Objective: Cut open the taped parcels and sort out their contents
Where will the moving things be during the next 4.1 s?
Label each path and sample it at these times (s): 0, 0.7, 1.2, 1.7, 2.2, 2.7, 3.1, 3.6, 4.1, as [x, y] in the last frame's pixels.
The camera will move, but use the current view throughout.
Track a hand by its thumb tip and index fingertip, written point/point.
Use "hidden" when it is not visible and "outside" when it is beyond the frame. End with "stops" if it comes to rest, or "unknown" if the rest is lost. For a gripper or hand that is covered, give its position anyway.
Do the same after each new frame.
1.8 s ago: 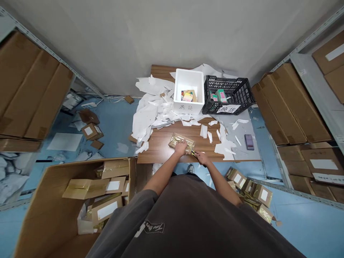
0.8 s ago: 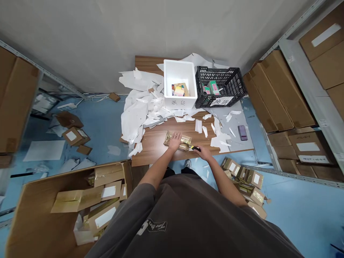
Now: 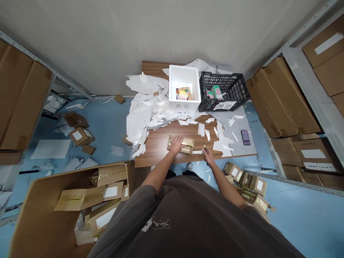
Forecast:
small taped cardboard parcel: [181, 145] [182, 147] [175, 145] stops
yellow and black utility knife: [205, 150] [193, 139] [193, 142] [190, 148] [189, 145] [190, 149] [195, 155] [190, 150] [188, 147]
left hand: [185, 144]/[184, 138] [178, 154]/[182, 146] [179, 149]/[182, 148] [179, 152]/[179, 141] [179, 151]/[180, 142] [180, 153]/[181, 144] [180, 153]/[180, 143] [178, 147]/[178, 136] [178, 146]/[179, 138]
right hand: [201, 149]/[200, 150] [186, 140]/[189, 140] [184, 141]/[189, 141] [186, 146]/[186, 149] [188, 147]/[189, 146] [186, 150]/[191, 154] [187, 152]/[192, 156] [191, 148]/[189, 153] [188, 149]/[190, 148]

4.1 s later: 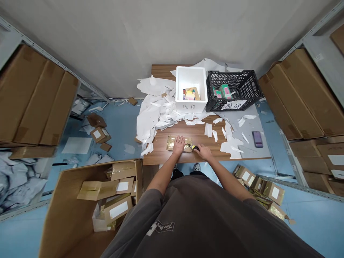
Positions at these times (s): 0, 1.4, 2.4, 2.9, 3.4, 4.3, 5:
yellow and black utility knife: [194, 147] [215, 144] [197, 153] [198, 145] [187, 152] [178, 135] [178, 136]
left hand: [184, 145]/[185, 138] [186, 144]/[186, 140] [185, 151]/[183, 146] [181, 150]/[180, 148] [174, 147]/[170, 142] [179, 150]/[175, 133] [178, 149]/[174, 133]
right hand: [194, 149]/[197, 148] [212, 146]/[214, 146] [194, 150]/[192, 146] [191, 144]/[190, 141] [184, 151]/[181, 144] [173, 137]/[177, 135] [177, 144]/[180, 142]

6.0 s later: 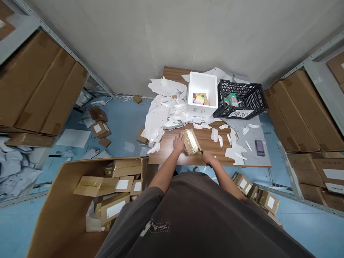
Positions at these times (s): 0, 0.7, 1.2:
yellow and black utility knife: [205, 156] [201, 140] [204, 148]
left hand: [188, 153]/[185, 135] [195, 156]/[198, 147] [194, 156]/[195, 146]
right hand: [199, 155]/[200, 155] [199, 146]/[200, 142] [203, 149]/[203, 150]

